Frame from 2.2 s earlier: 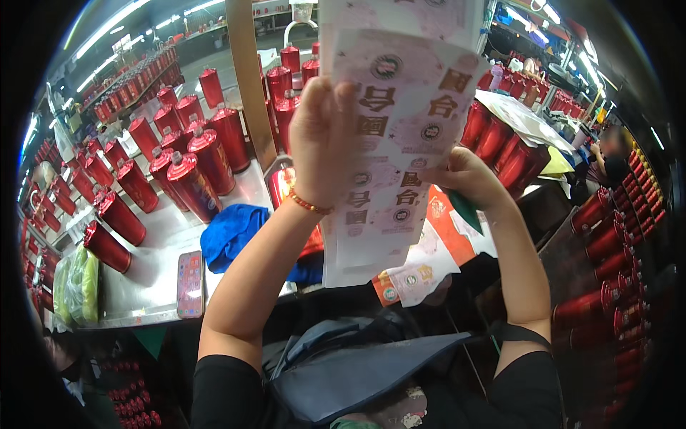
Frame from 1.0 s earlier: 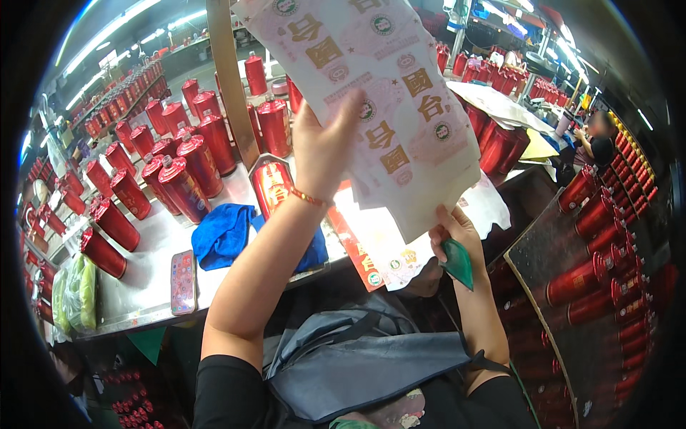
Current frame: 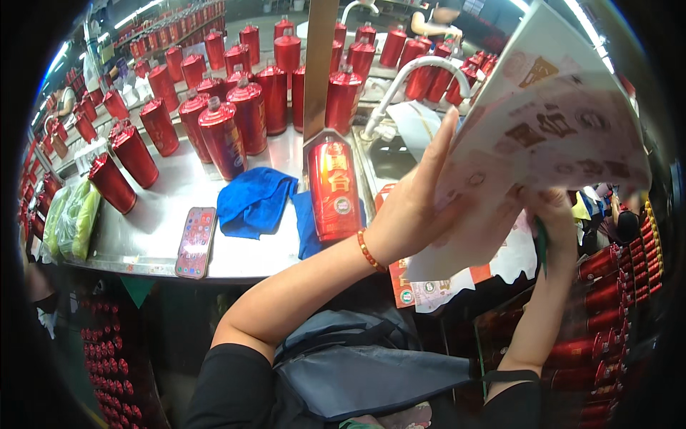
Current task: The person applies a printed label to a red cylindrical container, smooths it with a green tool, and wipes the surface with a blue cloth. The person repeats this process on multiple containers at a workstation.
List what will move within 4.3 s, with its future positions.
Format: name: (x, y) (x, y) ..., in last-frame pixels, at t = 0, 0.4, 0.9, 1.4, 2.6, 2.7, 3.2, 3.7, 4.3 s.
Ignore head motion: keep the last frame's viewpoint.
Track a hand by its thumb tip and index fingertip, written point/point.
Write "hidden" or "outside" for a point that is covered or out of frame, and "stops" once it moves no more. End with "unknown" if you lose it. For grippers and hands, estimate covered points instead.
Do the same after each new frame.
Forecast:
bunch of printed decal sheets: (531, 145) (452, 131) (419, 174) (422, 166) stops
green squeegee: (541, 242) (518, 151) (465, 164) (473, 150) (379, 153) (379, 158) (355, 197) (344, 253) (347, 210)
left hand: (472, 211)/(440, 106) (297, 162)/(299, 143) (353, 262)/(311, 182) (341, 268)/(302, 188) (351, 251)/(306, 179) (348, 251)/(305, 179) (350, 252)/(307, 179) (354, 245)/(305, 178) (347, 244)/(315, 186)
right hand: (523, 190)/(518, 190) (497, 119)/(495, 114) (445, 165)/(446, 154) (445, 133)/(445, 140) (374, 164)/(369, 152) (377, 162)/(372, 148) (377, 190)/(363, 172) (370, 249)/(351, 233) (363, 239)/(344, 220)

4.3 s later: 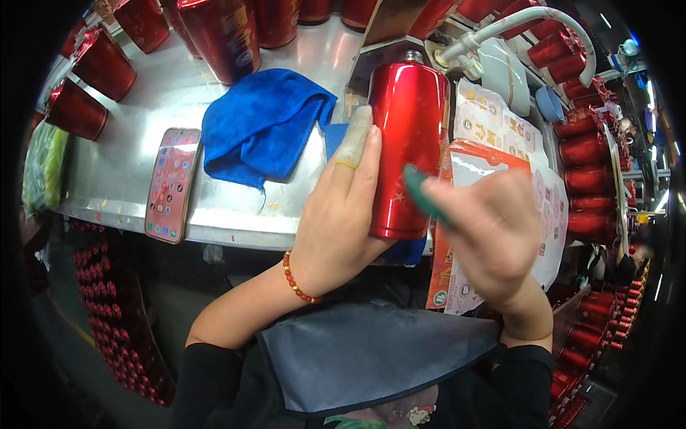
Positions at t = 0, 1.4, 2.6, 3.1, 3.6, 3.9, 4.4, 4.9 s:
red bottle with gold lettering: (407, 148) (387, 143) (397, 144) (401, 146) (402, 146) (405, 148) (402, 148) (400, 145)
green squeegee: (422, 193) (546, 274) (540, 270) (509, 245) (475, 187) (473, 182) (448, 230) (446, 220)
clear label with gold square emblem: hidden (551, 237) (487, 187) (426, 207) (411, 149) (411, 154) (401, 153) (398, 157)
left hand: (393, 216)/(372, 126) (363, 219)/(354, 123) (378, 227)/(354, 117) (383, 230)/(363, 115) (420, 173)/(384, 109) (404, 156)/(385, 109) (398, 158)/(390, 115) (393, 125)/(385, 102)
right hand: (430, 243)/(417, 217) (543, 253)/(550, 268) (531, 219)/(518, 207) (470, 188)/(453, 180) (438, 127)/(440, 109) (446, 129)/(446, 100) (423, 181)/(413, 133) (428, 167)/(409, 129)

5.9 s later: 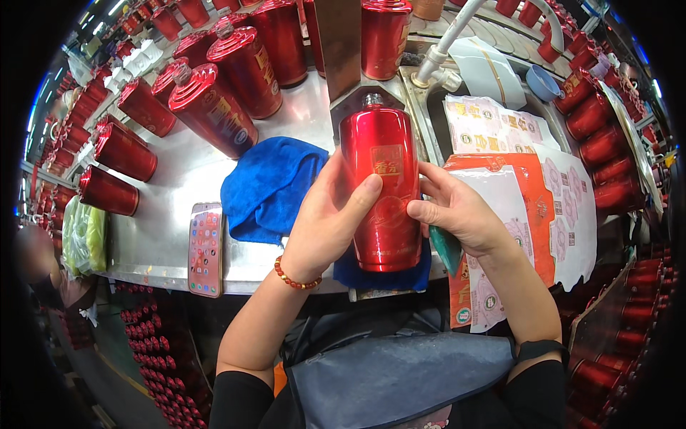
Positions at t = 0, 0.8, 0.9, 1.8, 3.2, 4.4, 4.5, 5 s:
green squeegee: (446, 249) (454, 248) (468, 201) (390, 247) (461, 160) (396, 176) (360, 316) (527, 129)
clear label with gold square emblem: (390, 198) (396, 189) (397, 188) (416, 187) (379, 194) (370, 197) (378, 201) (380, 211)
left hand: (379, 179)/(372, 147) (376, 229)/(344, 168) (381, 243)/(341, 164) (406, 253)/(357, 166) (381, 261)/(346, 174) (376, 259)/(340, 174) (380, 258)/(336, 173) (383, 276)/(354, 196)
right hand: (407, 205)/(397, 163) (428, 202)/(414, 172) (452, 169)/(436, 159) (433, 259)/(395, 244) (456, 180)/(446, 154) (408, 213)/(409, 204) (388, 290)/(385, 280) (516, 100)/(518, 116)

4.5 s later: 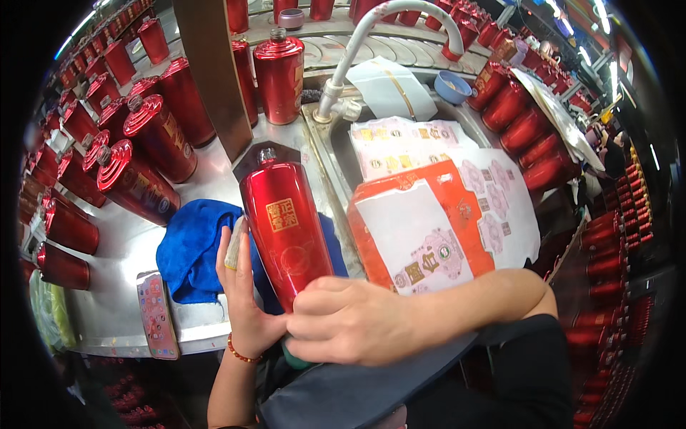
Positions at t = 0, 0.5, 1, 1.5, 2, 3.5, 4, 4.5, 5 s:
red bottle with gold lettering: (287, 234) (290, 240) (289, 247) (290, 247) (290, 248) (287, 230) stops
green squeegee: (295, 356) (441, 133) (428, 130) (426, 118) (413, 104) (446, 280) (392, 363) (426, 303) (426, 294)
clear label with gold square emblem: (292, 247) (297, 254) (292, 265) (294, 263) (294, 266) (284, 237) (320, 234) stops
thin gold strip: (399, 90) (399, 90) (399, 90) (399, 90) (387, 77) (331, 298) (278, 372) (313, 317) (325, 307)
left hand: (308, 297)/(245, 230) (317, 312)/(268, 247) (316, 321)/(257, 253) (318, 320)/(262, 253) (318, 320)/(270, 258) (329, 288)/(258, 229) (322, 291)/(250, 231) (321, 309)/(260, 245) (313, 296)/(264, 247)
right hand: (314, 329)/(308, 320) (425, 108)/(429, 122) (410, 124)/(423, 124) (413, 103)/(421, 104) (394, 93)/(411, 89) (395, 252)/(388, 249) (335, 337)/(317, 333) (374, 280)/(373, 280) (377, 272)/(379, 272)

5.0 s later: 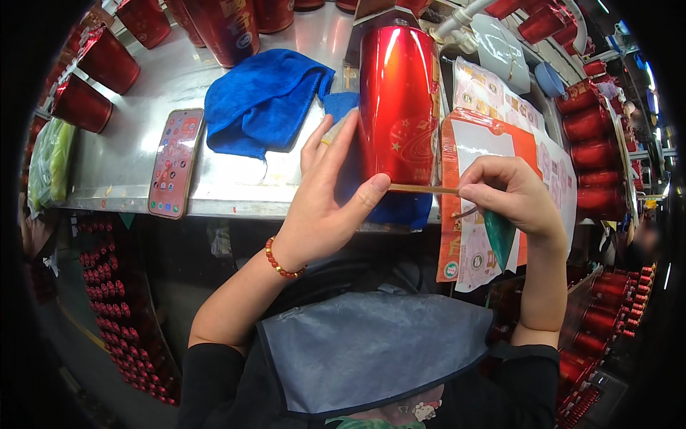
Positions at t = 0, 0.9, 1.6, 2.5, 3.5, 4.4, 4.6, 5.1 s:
green squeegee: (498, 236) (489, 232) (463, 231) (464, 233) (466, 232) (481, 240) (472, 238) (458, 235)
thin gold strip: (431, 190) (417, 188) (401, 189) (398, 191) (393, 192) (400, 192) (393, 192) (407, 195)
left hand: (387, 188)/(353, 116) (358, 230)/(368, 193) (387, 186)/(367, 103) (371, 210)/(365, 159) (372, 186)/(358, 114) (379, 185)/(379, 112) (374, 185)/(364, 112) (375, 228)/(394, 204)
right hand: (461, 192)/(460, 194) (454, 190)/(455, 194) (426, 188)/(431, 196) (428, 194)/(436, 199) (429, 192)/(436, 195) (450, 197)/(456, 200) (441, 195)/(446, 199) (423, 194)/(430, 197)

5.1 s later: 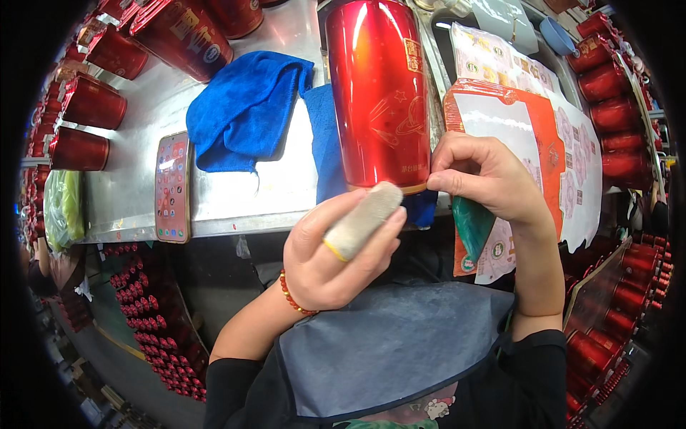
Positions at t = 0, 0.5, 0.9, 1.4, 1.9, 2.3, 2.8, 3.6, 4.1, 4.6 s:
red bottle with gold lettering: (379, 94) (379, 95) (377, 97) (374, 98) (370, 98) (369, 96) (367, 97) (364, 95) (372, 91) (374, 90)
green squeegee: (472, 227) (472, 227) (471, 230) (466, 226) (462, 226) (461, 225) (459, 224) (455, 225) (451, 113) (451, 112)
clear label with gold square emblem: (407, 102) (409, 101) (380, 102) (347, 109) (340, 110) (339, 107) (338, 108) (332, 106) hidden hidden
thin gold strip: (411, 189) (400, 190) (388, 192) (395, 191) (394, 192) (394, 191) (391, 190) (372, 193) (394, 187) (397, 183)
left hand: (378, 229)/(393, 205) (396, 188)/(390, 115) (381, 191)/(350, 115) (378, 188)/(335, 116) (385, 187)/(343, 118) (384, 187)/(338, 118) (377, 191)/(330, 121) (376, 228)/(403, 213) (357, 225)/(376, 210) (359, 222)/(383, 204)
right hand: (429, 184)/(438, 186) (428, 184)/(438, 187) (426, 186)/(437, 188) (424, 189)/(411, 131) (418, 190)/(402, 132) (417, 190)/(400, 129) (414, 188)/(401, 126) (414, 187)/(402, 127) (384, 78)/(374, 71) (380, 77)/(374, 61)

